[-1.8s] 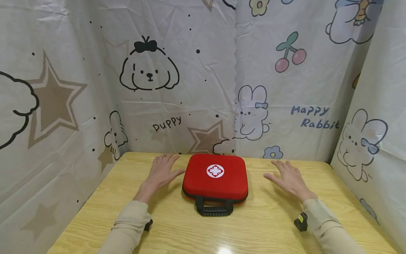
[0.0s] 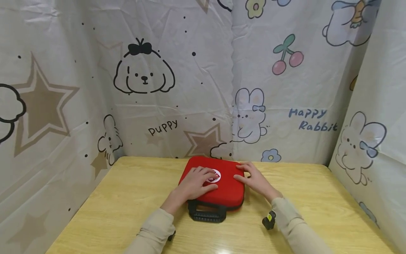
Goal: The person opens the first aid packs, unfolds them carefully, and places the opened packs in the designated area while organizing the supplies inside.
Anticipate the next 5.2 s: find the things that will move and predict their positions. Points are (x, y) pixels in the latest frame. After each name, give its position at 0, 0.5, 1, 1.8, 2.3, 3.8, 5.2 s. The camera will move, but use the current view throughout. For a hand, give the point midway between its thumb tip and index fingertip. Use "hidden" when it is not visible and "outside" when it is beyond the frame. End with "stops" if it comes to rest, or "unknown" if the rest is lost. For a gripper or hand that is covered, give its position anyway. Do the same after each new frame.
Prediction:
left hand: (217, 181) (214, 178) (223, 175) unknown
right hand: (233, 170) (233, 177) (230, 175) (242, 175) (240, 178) (245, 186) (242, 192)

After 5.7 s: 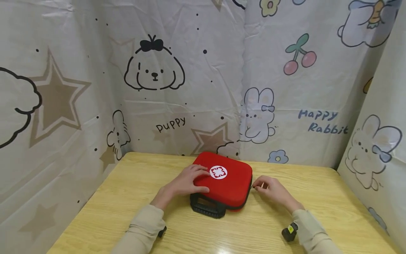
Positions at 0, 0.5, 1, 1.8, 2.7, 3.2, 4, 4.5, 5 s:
left hand: (209, 181) (211, 182) (214, 180) (218, 179) (225, 182) (226, 182) (217, 184) (209, 188) (214, 190)
right hand: (252, 186) (253, 189) (253, 196) (251, 197) (243, 198) (238, 201) (239, 200) (243, 198) (245, 201)

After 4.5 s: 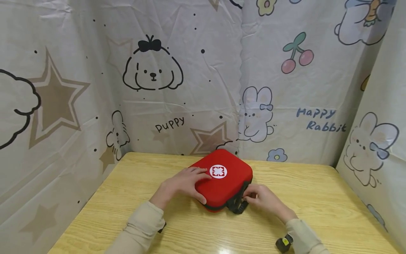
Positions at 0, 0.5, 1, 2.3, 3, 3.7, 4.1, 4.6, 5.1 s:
left hand: (208, 187) (213, 189) (221, 188) (216, 190) (208, 190) (214, 191) (219, 192) (221, 192) (224, 192)
right hand: (242, 197) (244, 200) (242, 205) (243, 204) (251, 197) (242, 204) (240, 207) (236, 211) (231, 208)

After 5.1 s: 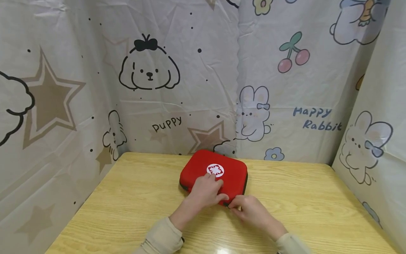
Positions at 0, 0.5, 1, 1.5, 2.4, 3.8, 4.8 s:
left hand: (221, 191) (221, 189) (232, 192) (237, 196) (219, 195) (222, 188) (230, 187)
right hand: (229, 208) (230, 197) (241, 168) (238, 163) (240, 174) (246, 190) (247, 194)

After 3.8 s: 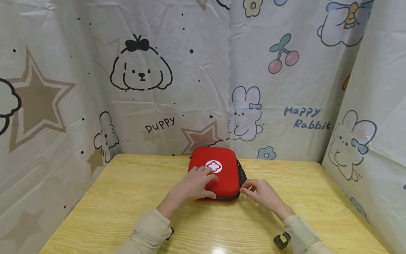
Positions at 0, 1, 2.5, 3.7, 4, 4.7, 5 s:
red first aid case: (214, 174) (213, 174) (212, 168) (206, 175) (207, 177) (210, 180) (210, 180)
left hand: (216, 188) (223, 187) (203, 163) (161, 181) (160, 192) (177, 185) (189, 177)
right hand: (239, 189) (240, 193) (235, 188) (254, 186) (256, 188) (259, 191) (259, 191)

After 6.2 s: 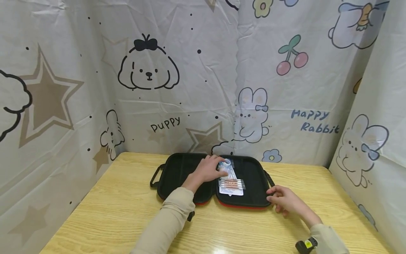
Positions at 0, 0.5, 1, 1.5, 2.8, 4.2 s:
small wrapped white bandage roll: (222, 169) (221, 171) (217, 169) (203, 172) (171, 185) (182, 186)
left hand: (225, 166) (224, 170) (219, 168) (205, 171) (173, 184) (182, 182)

